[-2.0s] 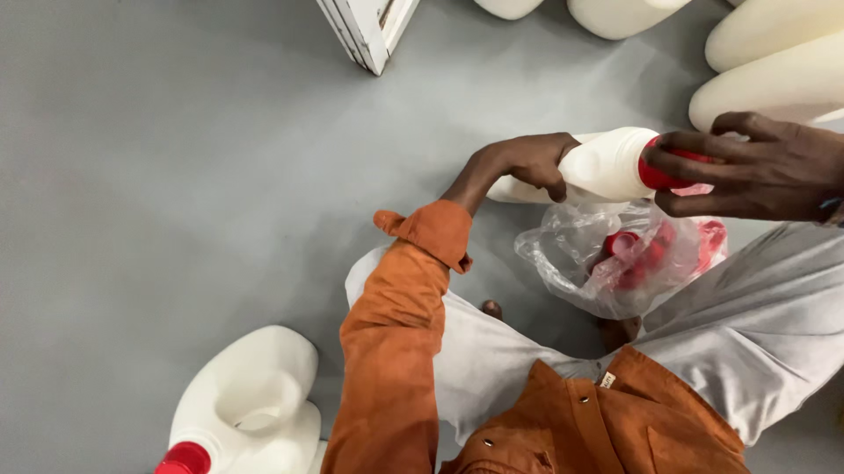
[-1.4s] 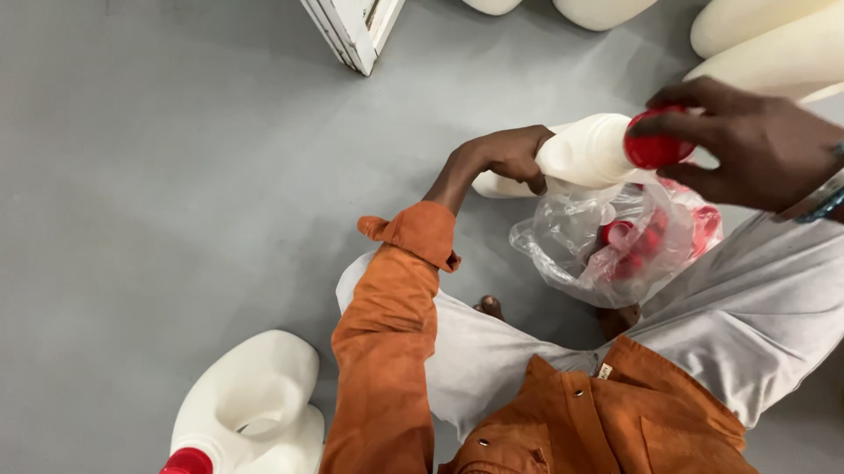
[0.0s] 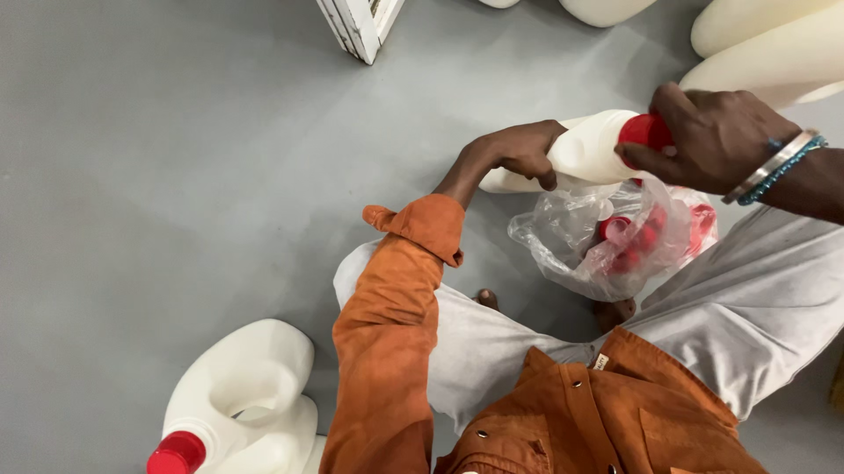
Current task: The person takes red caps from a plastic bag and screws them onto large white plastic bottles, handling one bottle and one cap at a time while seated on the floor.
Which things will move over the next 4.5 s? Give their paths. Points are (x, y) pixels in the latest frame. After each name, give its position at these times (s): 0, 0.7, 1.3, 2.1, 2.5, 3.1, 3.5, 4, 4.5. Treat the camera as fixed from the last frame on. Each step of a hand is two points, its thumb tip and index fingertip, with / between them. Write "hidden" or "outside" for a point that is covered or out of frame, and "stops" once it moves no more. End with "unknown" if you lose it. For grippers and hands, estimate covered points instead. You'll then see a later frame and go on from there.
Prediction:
large white plastic bottle: (572, 151) (584, 149) (588, 147) (588, 151) (591, 154) (527, 163) (546, 146) (519, 145) (549, 149)
red screw cap: (645, 140) (654, 130) (670, 125) (683, 124) (684, 133) (563, 155) (561, 142) (535, 144) (545, 144)
left hand: (544, 188)/(567, 166) (556, 184)/(579, 156) (573, 178)/(591, 158) (593, 179)/(604, 156) (601, 178)/(609, 157) (515, 187)/(529, 152) (577, 194)/(594, 99) (575, 117)/(546, 105) (552, 167)/(550, 117)
right hand: (639, 157)/(672, 114) (651, 152)/(656, 114) (679, 128)/(665, 97) (664, 141)/(705, 101) (693, 133)/(685, 102) (611, 162)/(603, 134) (545, 196)/(548, 108) (528, 189)/(536, 112) (534, 188)/(538, 121)

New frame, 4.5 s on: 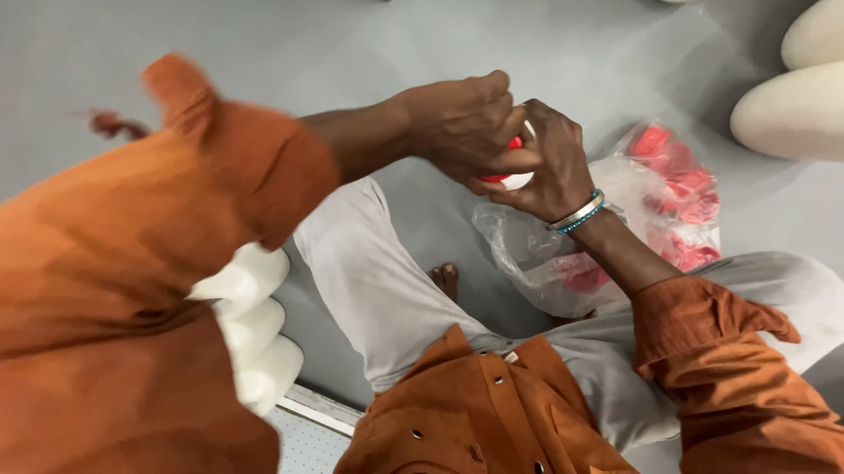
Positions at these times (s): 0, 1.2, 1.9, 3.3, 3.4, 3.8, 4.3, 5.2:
large white plastic bottle: (514, 158) (481, 127) (495, 146) (531, 175) (525, 175) (530, 175) (539, 164) (551, 166)
red screw cap: (502, 155) (495, 131) (495, 154) (529, 197) (547, 188) (581, 178) (599, 149) (603, 151)
left hand: (503, 180)/(514, 129) (537, 110)/(472, 157) (501, 168)/(491, 130) (513, 183)/(510, 158) (515, 180)/(509, 160) (521, 175)/(517, 155) (537, 172)/(526, 148) (543, 169)/(534, 147)
right hand: (490, 192)/(510, 127) (493, 135)/(513, 96) (507, 192)/(481, 142) (507, 210)/(522, 141) (541, 223)/(533, 160) (564, 197)/(603, 151) (575, 155)/(625, 121) (586, 165)/(601, 119)

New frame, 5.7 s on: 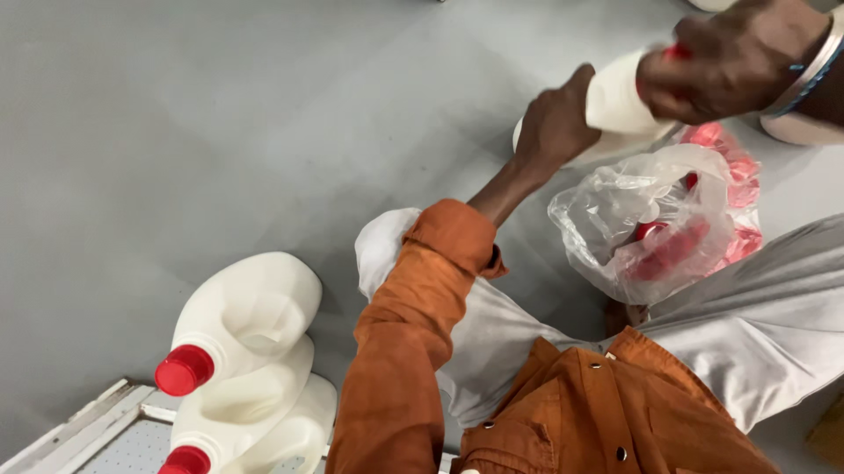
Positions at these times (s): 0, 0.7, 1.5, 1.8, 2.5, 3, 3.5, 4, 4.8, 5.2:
large white plastic bottle: (609, 105) (613, 102) (603, 112) (593, 102) (598, 92) (618, 90) (480, 48) (82, 213) (80, 385) hidden
red screw cap: (667, 72) (679, 66) (667, 97) (655, 81) (660, 69) (696, 59) hidden hidden (38, 419) hidden
left hand: (596, 115)/(591, 81) (597, 109)/(593, 86) (592, 123)/(596, 78) (603, 99)/(588, 72) (579, 109)/(582, 66) (597, 103)/(605, 65) (483, 41)/outside outside (122, 293)/(97, 287) (222, 175)/(204, 161)
right hand: (657, 97)/(666, 70) (666, 87)/(682, 60) (663, 111)/(679, 78) (657, 85)/(694, 72) (649, 89)/(691, 41) (694, 48)/(722, 57) (672, 155)/(695, 154) (633, 221)/(641, 205) (602, 179)/(597, 164) (580, 169)/(577, 167)

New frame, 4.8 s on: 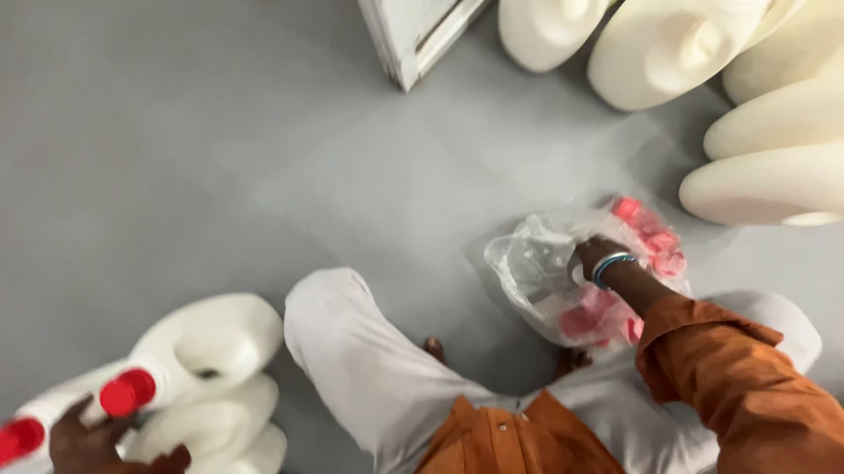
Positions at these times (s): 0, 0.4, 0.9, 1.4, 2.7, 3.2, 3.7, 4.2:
large white plastic bottle: (63, 411) hidden hidden hidden (101, 413) stops
red screw cap: (18, 438) hidden hidden hidden (46, 453) stops
large white plastic bottle: (673, 47) (673, 47) (633, 15) (598, 84) (565, 220) (542, 235) (532, 236) (538, 230)
small white plastic insert plug: hidden hidden hidden (752, 125) (577, 223) hidden hidden hidden
left hand: (124, 327)/(104, 318) (233, 233)/(220, 220) (758, 24)/(710, 10) (645, 84)/(616, 58) (524, 235)/(512, 215) (514, 246)/(517, 227) (511, 253)/(516, 208) (516, 250)/(522, 218)
right hand: (582, 268)/(579, 253) (558, 257)/(557, 255) (674, 161)/(672, 156) (746, 128)/(782, 96) (553, 204)/(566, 163) (499, 212)/(501, 183) (512, 221)/(509, 203) (504, 218)/(516, 211)

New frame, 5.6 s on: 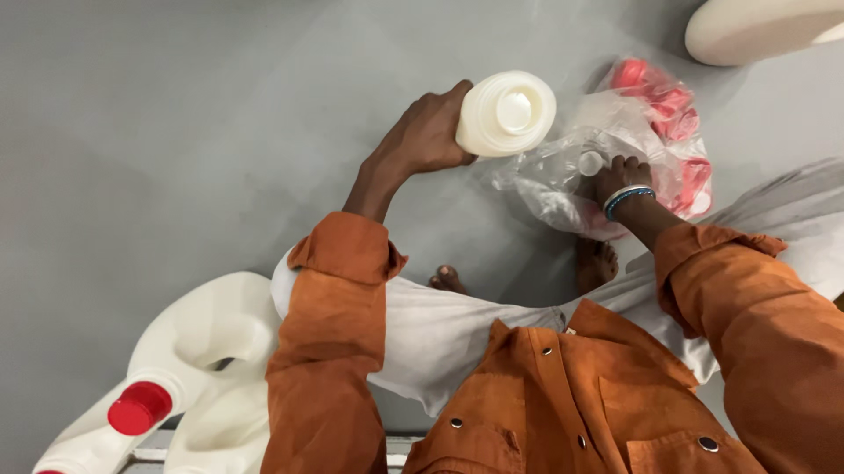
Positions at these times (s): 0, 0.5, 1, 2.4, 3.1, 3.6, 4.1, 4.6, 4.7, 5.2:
large white plastic bottle: (501, 116) (499, 108) (498, 110) (490, 112) (495, 114) (497, 116) (499, 108) (535, 99) (529, 104) (539, 89)
red screw cap: hidden (611, 127) (636, 120) (520, 104) (538, 98) (542, 102) (528, 103) (609, 70) (603, 77) (620, 42)
left hand: (473, 151)/(471, 105) (473, 142)/(468, 99) (471, 142)/(464, 98) (474, 152)/(490, 97) (474, 153)/(495, 96) (472, 157)/(498, 100) (503, 137)/(488, 89) (525, 120)/(522, 74) (535, 121)/(528, 70) (553, 102)/(535, 61)
right hand: (602, 187)/(611, 174) (599, 149)/(606, 129) (625, 130)/(641, 115) (537, 132)/(512, 80) (562, 96)/(561, 63) (561, 113)/(546, 66) (520, 121)/(539, 88) (600, 93)/(605, 34) (602, 100)/(595, 55) (609, 63)/outside

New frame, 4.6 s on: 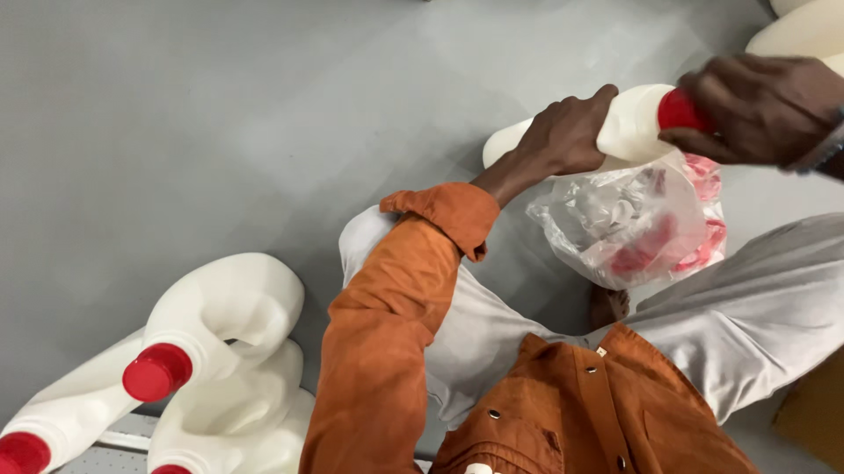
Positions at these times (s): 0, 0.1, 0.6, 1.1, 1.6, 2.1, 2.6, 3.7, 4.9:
large white plastic bottle: (609, 132) (603, 135) (613, 124) (617, 122) (614, 120) (612, 129) (620, 124) (600, 112) (581, 137)
red screw cap: (686, 115) (678, 120) (695, 94) (700, 99) (693, 91) (689, 113) (706, 108) (669, 79) (626, 116)
left hand: (597, 148)/(600, 108) (607, 151)/(607, 105) (625, 136)/(613, 100) (632, 136)/(620, 97) (638, 140)/(623, 99) (624, 146)/(621, 100) (633, 140)/(621, 99) (617, 127)/(605, 91) (581, 145)/(576, 114)
right hand: (674, 133)/(686, 84) (674, 140)/(675, 101) (684, 109)/(709, 52) (692, 117)/(715, 60) (689, 103)/(706, 80) (688, 137)/(678, 93) (694, 136)/(707, 84) (658, 89)/(684, 72) (622, 128)/(655, 99)

